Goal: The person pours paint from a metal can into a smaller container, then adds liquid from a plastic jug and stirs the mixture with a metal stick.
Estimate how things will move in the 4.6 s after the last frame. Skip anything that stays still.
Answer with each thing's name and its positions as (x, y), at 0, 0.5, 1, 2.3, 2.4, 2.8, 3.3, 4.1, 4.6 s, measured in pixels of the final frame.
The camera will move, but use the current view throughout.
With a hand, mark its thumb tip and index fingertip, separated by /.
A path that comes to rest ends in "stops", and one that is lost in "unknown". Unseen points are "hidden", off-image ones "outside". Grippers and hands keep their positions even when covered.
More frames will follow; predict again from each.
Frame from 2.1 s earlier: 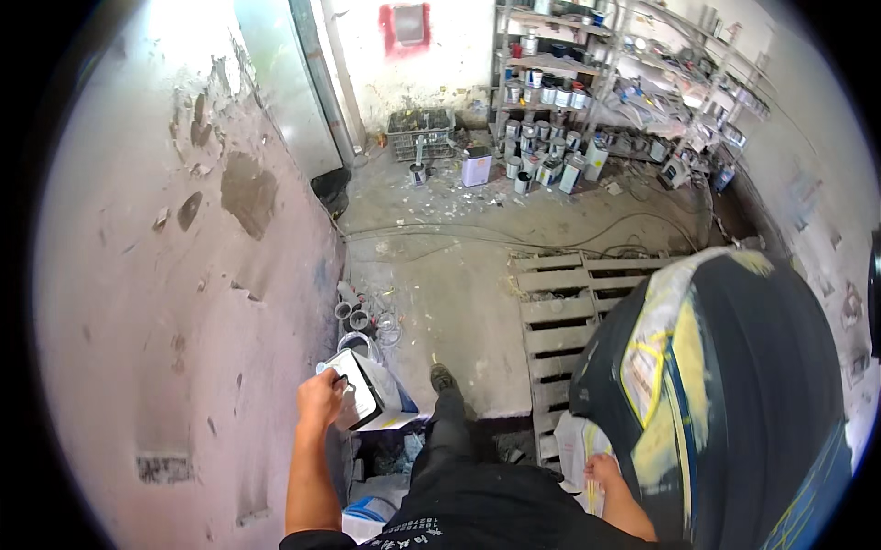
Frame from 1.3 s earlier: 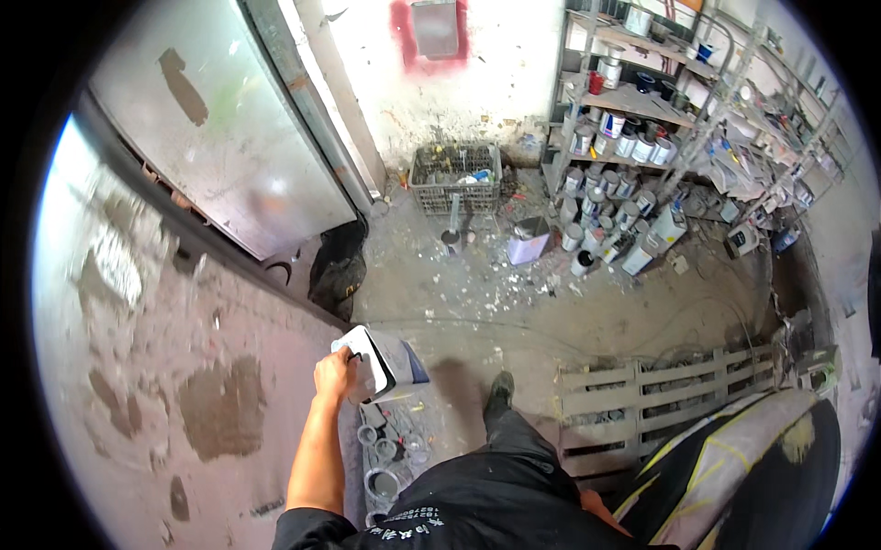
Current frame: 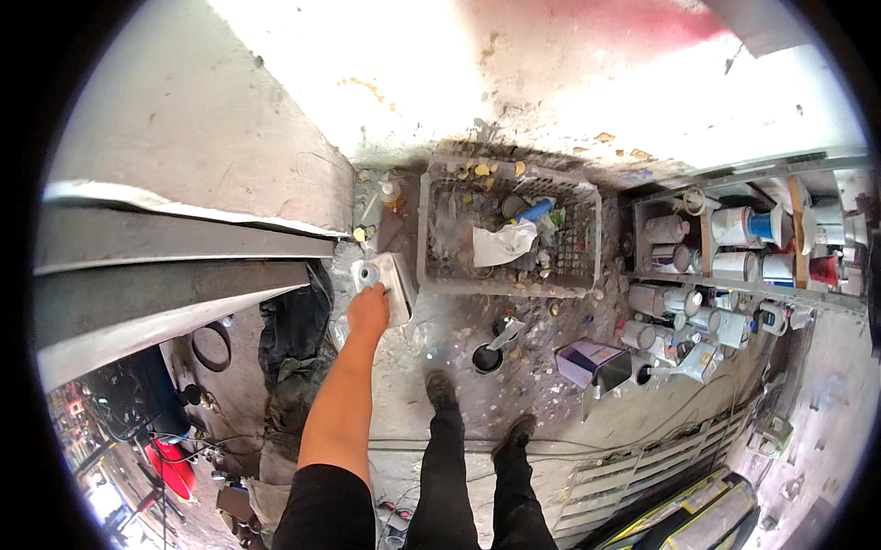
cut-open rectangular tin with hinged top: (593, 366) (593, 366) (593, 366) (593, 366) (593, 366) (597, 375) (566, 415) (438, 396) (441, 399)
left hand: (385, 299)/(380, 295) (387, 310)/(388, 299) (433, 395)/(421, 401) (520, 515)/(502, 501) (516, 517)/(500, 505) (514, 515)/(501, 506) (516, 515)/(505, 507) (501, 518)/(491, 511) (501, 518)/(491, 511)
right hand: outside outside (556, 528)/(555, 525) (614, 402)/(608, 403) (605, 390)/(599, 392) (594, 392)/(594, 394) (568, 440)/(569, 438) (456, 409)/(462, 403) (448, 411)/(448, 412)

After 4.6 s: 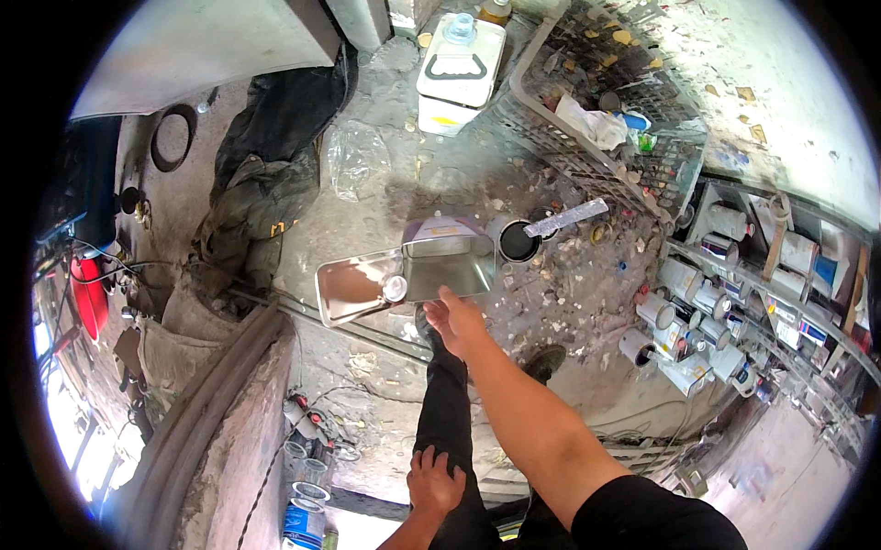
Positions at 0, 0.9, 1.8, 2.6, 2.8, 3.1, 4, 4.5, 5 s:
round metal can of black paint: (515, 239) (515, 239) (513, 236) (528, 237) (546, 245) (567, 270) (449, 359) (409, 347) (415, 334)
flat metal stirring stick: (564, 219) (564, 219) (563, 204) (588, 216) (615, 228) (654, 253) (570, 352) (549, 487) (554, 455)
left hand: (457, 470)/(444, 456) (504, 275)/(481, 262) (511, 260)/(483, 241) (520, 261)/(489, 239) (538, 272)/(502, 241) (549, 296)/(512, 258) (430, 384)/(393, 345) (392, 373)/(352, 345) (400, 352)/(354, 340)
right hand: (441, 291)/(438, 294) (552, 242)/(549, 233) (543, 200)/(527, 205) (570, 203)/(548, 213) (596, 211)/(568, 217) (623, 231)/(590, 229) (506, 327)/(485, 299) (499, 420)/(491, 388) (504, 393)/(508, 352)

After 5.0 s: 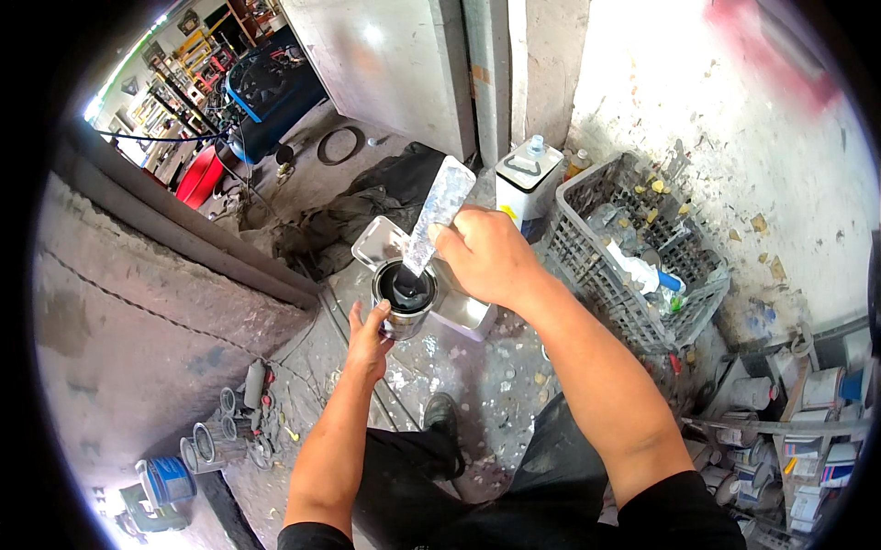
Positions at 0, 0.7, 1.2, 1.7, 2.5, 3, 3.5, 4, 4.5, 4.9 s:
round metal can of black paint: (405, 296) (411, 304) (418, 301) (422, 291) (423, 273) (426, 264) (430, 261) (432, 261) stops
flat metal stirring stick: (436, 217) (470, 229) (493, 236) (508, 240) (513, 264) (526, 277) (528, 285) (532, 286) stops
left hand: (384, 304)/(359, 304) (406, 302)/(364, 308) (424, 295)/(360, 297) (431, 292)/(360, 281) (443, 294)/(390, 245) (441, 297)/(413, 236) (437, 299)/(423, 236) (436, 300)/(428, 235) stops
right hand: (435, 230)/(456, 238) (475, 240)/(480, 243) (495, 244)/(505, 255) (511, 252)/(515, 258) (517, 283)/(517, 279) (524, 290)/(526, 288) (526, 295)/(528, 296) (531, 296)/(531, 298) stops

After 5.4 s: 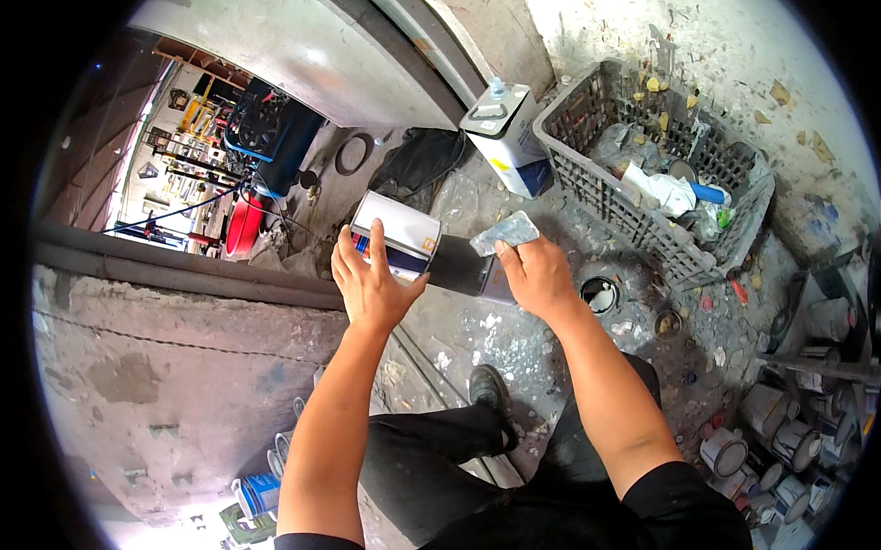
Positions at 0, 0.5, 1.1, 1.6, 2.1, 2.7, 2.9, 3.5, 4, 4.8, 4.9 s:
round metal can of black paint: (395, 235) (390, 237) (392, 235) (391, 231) (391, 235) (388, 245) (391, 259) (402, 311) (399, 325) (435, 333) (437, 332)
flat metal stirring stick: (502, 235) (510, 232) (508, 238) (498, 251) (467, 287) (477, 278) (493, 259) (482, 236) (456, 253) (463, 263) (465, 261)
left hand: (415, 276)/(375, 219) (413, 276)/(367, 221) (412, 273)/(367, 218) (413, 268)/(361, 214) (415, 262)/(353, 216) (412, 275)/(352, 231) (396, 272)/(340, 268) (378, 346)/(407, 324) (393, 356)/(399, 343) (422, 362)/(428, 350) (422, 362)/(428, 347)
right hand: (501, 246)/(509, 249) (508, 242)/(517, 248) (506, 247)/(510, 252) (497, 263)/(498, 254) (482, 303)/(469, 280) (483, 291)/(472, 263) (490, 269)/(487, 253) (482, 246)/(495, 248) (461, 258)/(467, 252) (465, 265)/(469, 255) (468, 264)/(479, 258)

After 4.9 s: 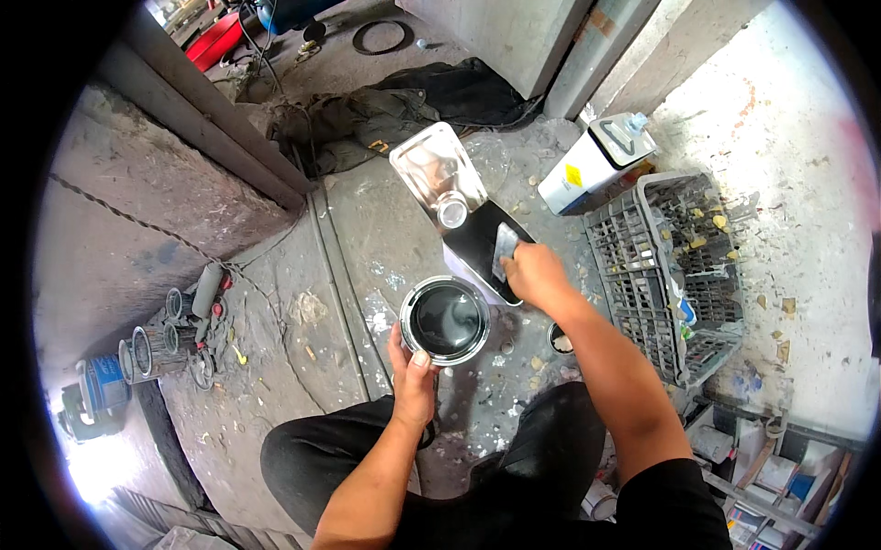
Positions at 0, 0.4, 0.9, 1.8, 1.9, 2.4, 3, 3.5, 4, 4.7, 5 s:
round metal can of black paint: (445, 320) (447, 317) (445, 320) (498, 353) (507, 367) (504, 395) (507, 408) stops
flat metal stirring stick: (504, 252) (581, 252) (615, 257) (506, 230) stops
left hand: (421, 354)/(404, 322) (424, 350)/(404, 320) (419, 351)/(415, 324) (466, 378)/(453, 343) (472, 388)/(455, 356) (476, 402)/(449, 380) (439, 432)/(426, 419) (365, 535)/(362, 495) outside/(364, 514) outside outside
right hand: (506, 258)/(516, 257) (625, 253)/(616, 259) (689, 276)/(677, 280) (577, 272)/(576, 263) (610, 309)/(607, 300) outside/(517, 549) outside outside outside outside outside

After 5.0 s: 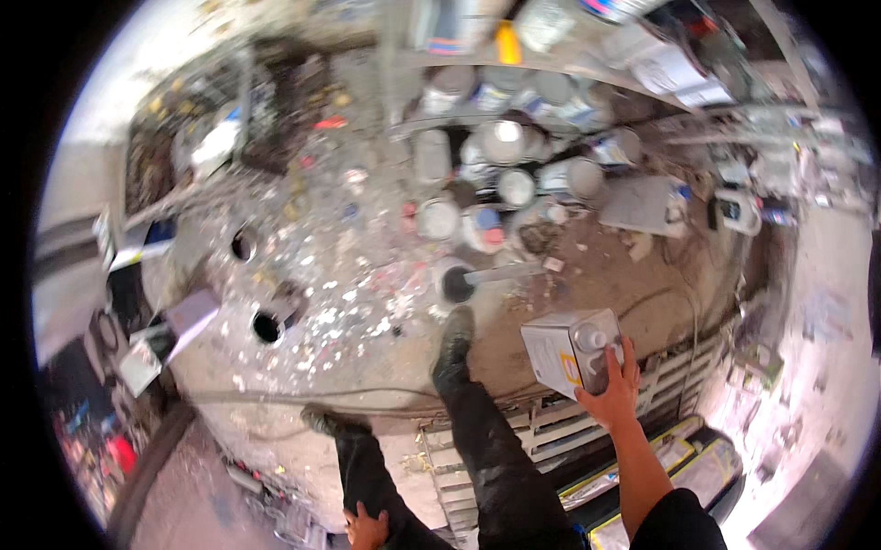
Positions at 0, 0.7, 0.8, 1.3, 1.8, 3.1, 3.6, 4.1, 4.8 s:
white rectangular jug with orange label: (574, 353) (353, 361) (345, 357) (337, 352) (334, 348) (345, 350) stops
left hand: (387, 515)/(358, 504) (378, 514)/(369, 508) stops
right hand: (583, 390)/(609, 344) (378, 392)/(351, 348) (365, 386)/(340, 342) (340, 372)/(320, 331) (321, 360)/(311, 323) (314, 352)/(323, 322) stops

